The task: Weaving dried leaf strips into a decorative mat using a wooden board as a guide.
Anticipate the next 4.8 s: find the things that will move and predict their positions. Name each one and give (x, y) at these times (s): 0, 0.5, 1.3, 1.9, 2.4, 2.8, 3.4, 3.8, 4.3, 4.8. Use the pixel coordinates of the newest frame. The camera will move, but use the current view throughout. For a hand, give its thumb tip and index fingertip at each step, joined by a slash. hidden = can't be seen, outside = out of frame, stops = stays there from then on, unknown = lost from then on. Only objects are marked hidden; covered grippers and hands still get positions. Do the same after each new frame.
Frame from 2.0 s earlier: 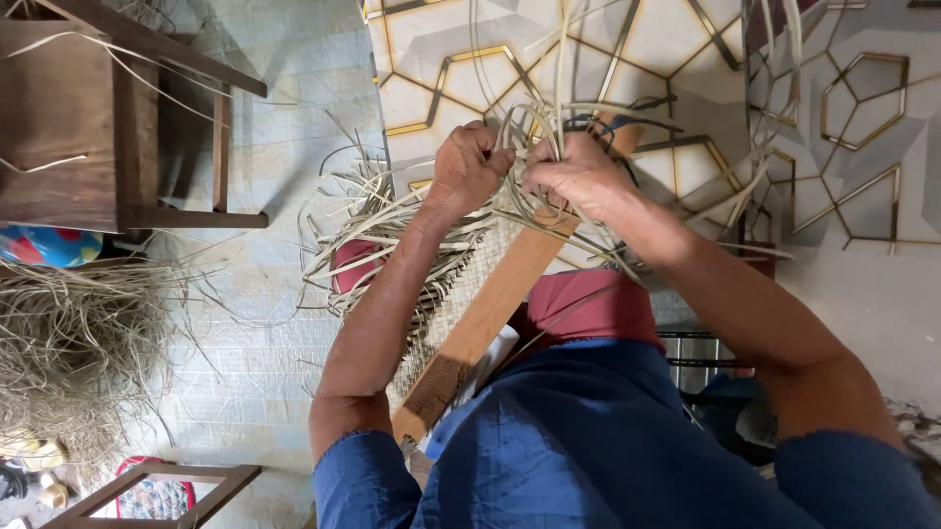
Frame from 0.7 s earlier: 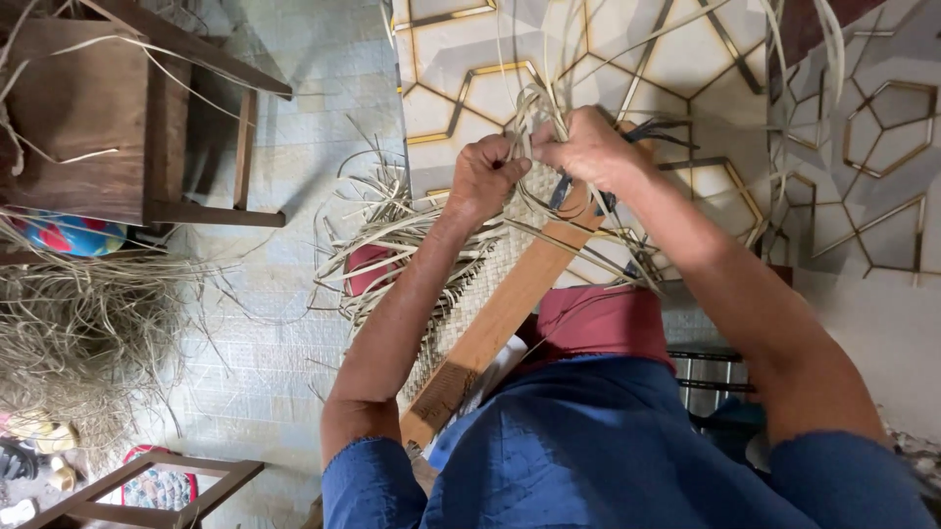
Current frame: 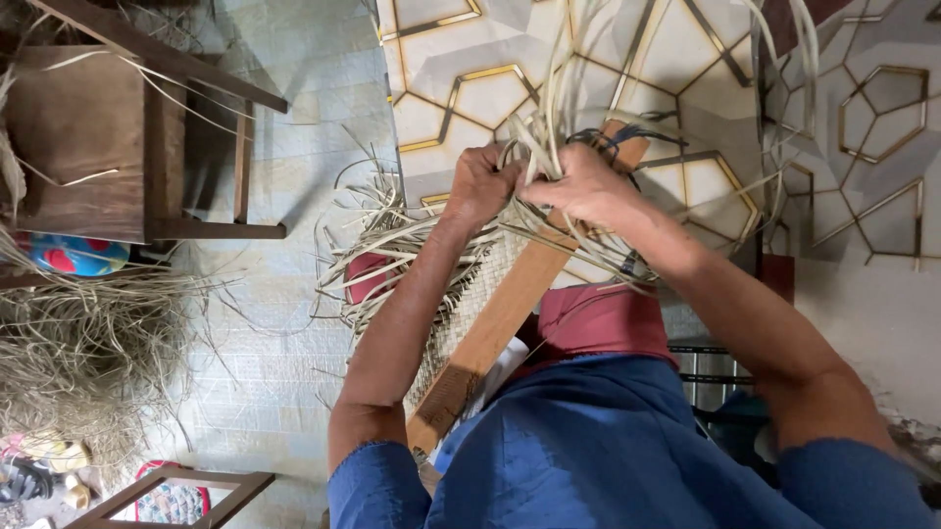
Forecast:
woven leaf mat on wooden guide board: (491, 291) (492, 291) (490, 289) (498, 290) (488, 292) (495, 296) (476, 298) stops
bunch of long dried leaf strips: (544, 140) (537, 116) (531, 98) (719, 96) (624, 114) (518, 123) (523, 141) (525, 146) (552, 116) (563, 128)
left hand: (525, 165)/(513, 184) (538, 169)/(533, 175) (540, 161)/(537, 164) (545, 166)/(528, 177) (552, 169)/(543, 167) outside/(483, 11) (494, 171)/(484, 182) (494, 186)/(482, 188) (487, 233)/(485, 240) (515, 187)/(503, 178)
right hand: (520, 191)/(533, 192) (525, 157)/(542, 156) (520, 131)/(538, 131) (613, 122)/(618, 103) (532, 185)/(532, 166) (540, 191)/(538, 175) (549, 165)/(545, 170) (523, 197)/(547, 203) stops

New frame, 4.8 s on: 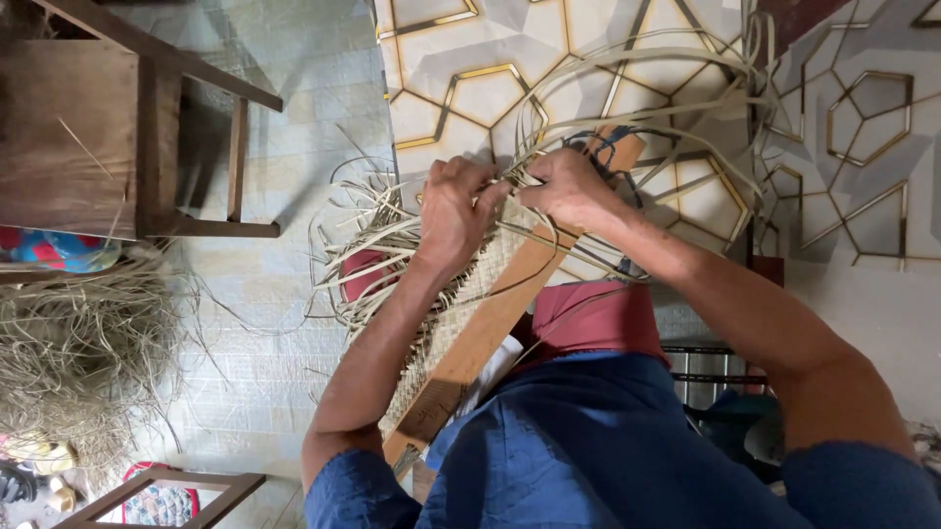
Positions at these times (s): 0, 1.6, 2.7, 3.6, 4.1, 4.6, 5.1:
woven leaf mat on wooden guide board: (473, 298) (488, 285) stops
bunch of long dried leaf strips: (559, 126) (625, 170) (485, 117) (471, 105) (464, 106) (473, 98) (483, 92)
left hand: (511, 184)/(499, 175) (523, 151)/(507, 176) (334, 13)/(285, 34) (539, 147)/(528, 162) (525, 143)/(520, 155) (548, 142)/(538, 142) (546, 104)/(535, 114)
right hand: (516, 191)/(540, 194) (740, 140)/(726, 126) (533, 176)/(537, 161) stops

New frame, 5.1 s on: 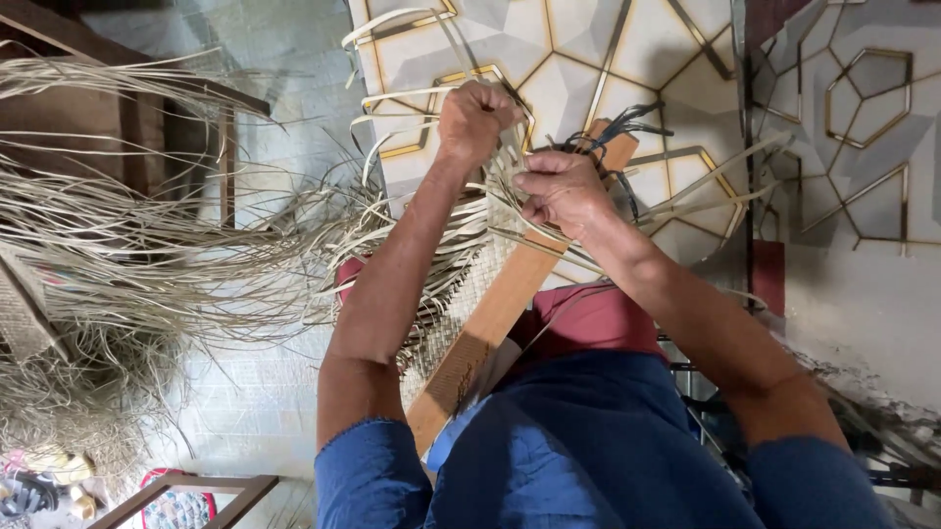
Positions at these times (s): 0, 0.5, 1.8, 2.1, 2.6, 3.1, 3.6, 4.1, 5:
bunch of long dried leaf strips: (456, 103) (448, 120) (460, 121) (461, 125) (455, 137) (454, 138) (475, 122) (485, 121) (496, 127)
left hand: (521, 111)/(510, 123) (510, 157)/(509, 160) (514, 187)/(509, 188) (507, 180)/(505, 181) (332, 156)/(342, 147) (211, 216)/(141, 222) (514, 163)/(487, 182) stops
right hand: (511, 180)/(518, 166) (512, 175)/(516, 169) (520, 167)/(522, 162) (519, 169)/(522, 163) (517, 161)/(519, 160) (513, 162)/(518, 163) (520, 159)/(518, 155) (522, 179)/(521, 179) (537, 125)/(530, 127)

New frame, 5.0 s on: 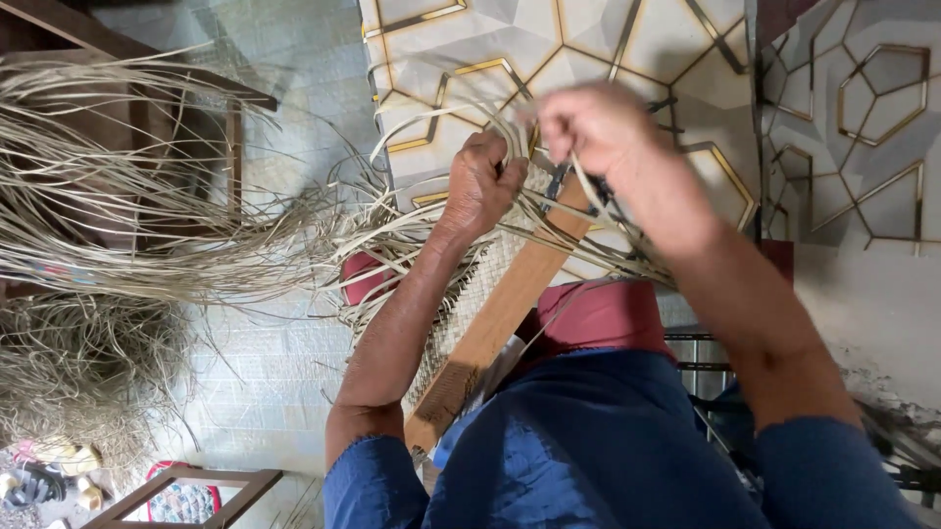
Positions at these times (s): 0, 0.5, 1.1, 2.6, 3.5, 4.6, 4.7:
bunch of long dried leaf strips: (507, 125) (512, 130) (503, 142) (499, 142) (497, 153) (509, 149) (524, 133)
left hand: (519, 162)/(497, 177) (499, 155)/(491, 181) (496, 176)/(499, 174) (490, 166)/(487, 191) (498, 171)/(500, 179) stops
right hand: (549, 123)/(542, 124) (541, 146)/(530, 143) (529, 166)/(517, 152) (494, 180)/(505, 173) (512, 180)/(515, 183) (505, 181)/(526, 177) (512, 169)/(539, 173)

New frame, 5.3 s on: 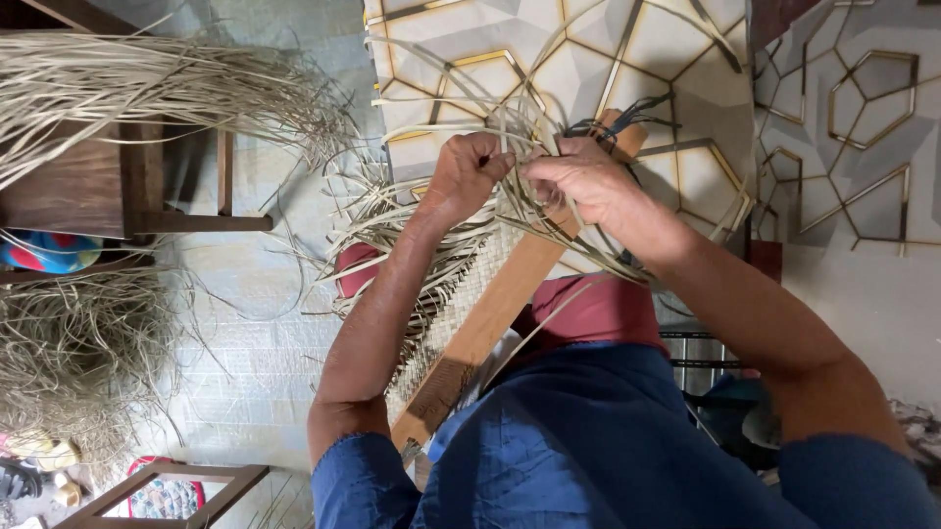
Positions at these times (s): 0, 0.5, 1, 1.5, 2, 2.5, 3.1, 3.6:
bunch of long dried leaf strips: (529, 140) (521, 114) (510, 107) (527, 125) (691, 125) (597, 55) (529, 89) (518, 100)
left hand: (507, 159)/(493, 175) (506, 165)/(487, 174) (504, 150)/(477, 166) (516, 151)/(503, 178) (526, 152)/(504, 166) (527, 137)/(526, 146) (494, 88)/(492, 111) (520, 118)/(515, 141)
right hand: (516, 170)/(530, 167) (518, 122)/(518, 124) (504, 139)/(512, 122) (509, 186)/(521, 174) (556, 124)/(549, 115) (522, 166)/(524, 151) stops

